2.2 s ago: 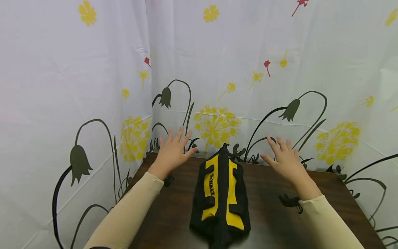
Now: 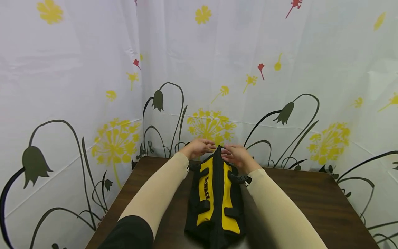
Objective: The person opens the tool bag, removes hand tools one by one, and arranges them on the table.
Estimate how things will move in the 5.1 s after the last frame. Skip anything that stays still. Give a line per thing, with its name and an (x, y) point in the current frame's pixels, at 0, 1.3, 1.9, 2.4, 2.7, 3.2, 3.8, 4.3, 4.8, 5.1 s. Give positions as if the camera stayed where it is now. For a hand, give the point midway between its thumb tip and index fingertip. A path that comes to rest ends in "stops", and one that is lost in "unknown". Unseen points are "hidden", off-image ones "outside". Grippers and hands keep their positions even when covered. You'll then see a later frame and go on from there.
right hand: (217, 145) (215, 148) (214, 152) (213, 158) (213, 163) (213, 178) (212, 203) (214, 223) (215, 228) (216, 222)

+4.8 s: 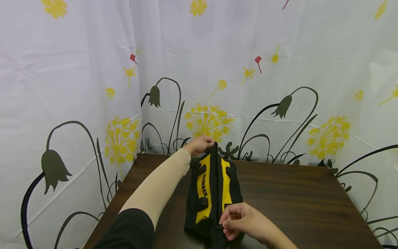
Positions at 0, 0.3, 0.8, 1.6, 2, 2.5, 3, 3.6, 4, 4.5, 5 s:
left hand: (206, 145) (207, 143) (203, 146) (203, 169) (191, 168) (183, 165) (188, 164) (195, 165) (196, 168) stops
right hand: (214, 223) (216, 216) (218, 184) (220, 171) (229, 174) (238, 172) (232, 170) (209, 158) (198, 159) (201, 164) (204, 167)

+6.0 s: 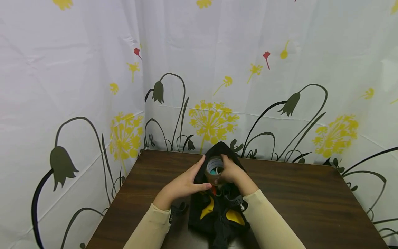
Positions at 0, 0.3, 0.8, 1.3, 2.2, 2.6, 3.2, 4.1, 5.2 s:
wide roll of clear packing tape: (217, 170) (217, 170) (215, 169) (215, 169) (218, 164) (221, 160) (256, 148) (265, 167) (267, 171)
right hand: (210, 166) (208, 166) (205, 167) (205, 165) (208, 163) (213, 158) (248, 147) (258, 163) (261, 169)

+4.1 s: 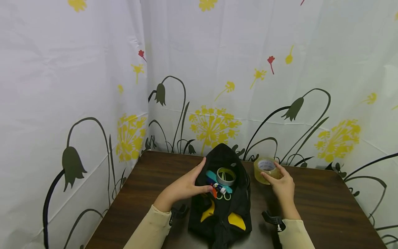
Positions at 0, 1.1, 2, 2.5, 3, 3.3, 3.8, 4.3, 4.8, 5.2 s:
wide roll of clear packing tape: (267, 170) (270, 176) (271, 176) (275, 178) stops
right hand: (260, 166) (263, 172) (267, 171) (269, 162) (250, 165) (230, 160) (217, 146) (210, 158) (213, 161) (211, 164)

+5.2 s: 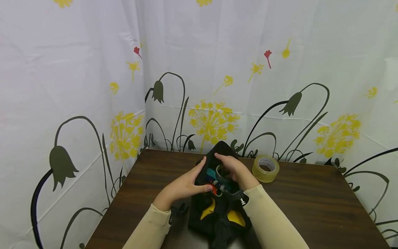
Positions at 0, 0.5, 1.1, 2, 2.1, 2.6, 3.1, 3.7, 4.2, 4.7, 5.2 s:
thin white tape roll with yellow core: (225, 173) (225, 173) (222, 174) (219, 172) (219, 171) (219, 165) (228, 160) (248, 151) (279, 148) (296, 158) (294, 171)
right hand: (208, 157) (207, 162) (205, 170) (210, 166) (210, 166) (209, 160) (221, 154) (247, 147) (279, 146) (296, 159) (293, 173)

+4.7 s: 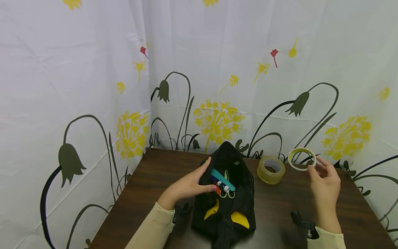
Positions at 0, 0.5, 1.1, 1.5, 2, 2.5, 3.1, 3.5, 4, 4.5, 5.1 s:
black and yellow DeWalt tool bag: (224, 195) hidden hidden hidden hidden hidden (227, 207) stops
thin white tape roll with yellow core: (302, 159) (301, 173) (296, 174) (296, 174) (296, 172) (301, 184) stops
right hand: (302, 160) (299, 175) (294, 176) (293, 176) (293, 175) (304, 176) (286, 169) (244, 176) (222, 158) (212, 155) (215, 173)

